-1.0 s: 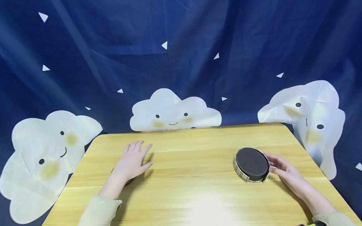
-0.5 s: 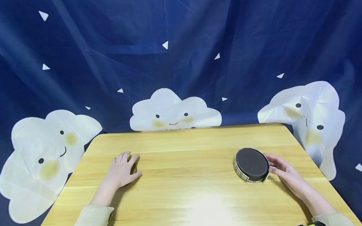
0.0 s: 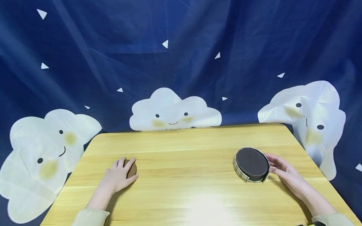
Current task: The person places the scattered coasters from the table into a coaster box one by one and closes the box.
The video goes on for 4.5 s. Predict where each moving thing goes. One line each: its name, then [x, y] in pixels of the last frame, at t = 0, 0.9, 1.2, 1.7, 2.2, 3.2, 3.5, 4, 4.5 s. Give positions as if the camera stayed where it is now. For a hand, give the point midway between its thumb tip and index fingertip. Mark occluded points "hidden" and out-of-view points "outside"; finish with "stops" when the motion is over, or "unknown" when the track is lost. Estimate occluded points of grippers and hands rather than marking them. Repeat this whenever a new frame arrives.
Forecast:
round brown coaster: [124, 169] [126, 169] [133, 166] [148, 162] [160, 159] [181, 154] [188, 154] [202, 154] [222, 157]
left hand: [135, 168] [136, 167] [143, 165] [157, 162] [170, 159] [192, 155] [198, 154] [213, 156] [232, 160]

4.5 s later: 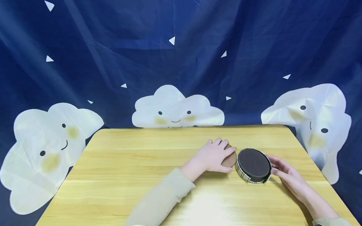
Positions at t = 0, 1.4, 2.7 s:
round brown coaster: [224, 156] [258, 165] hidden
left hand: [234, 160] [268, 171] unknown

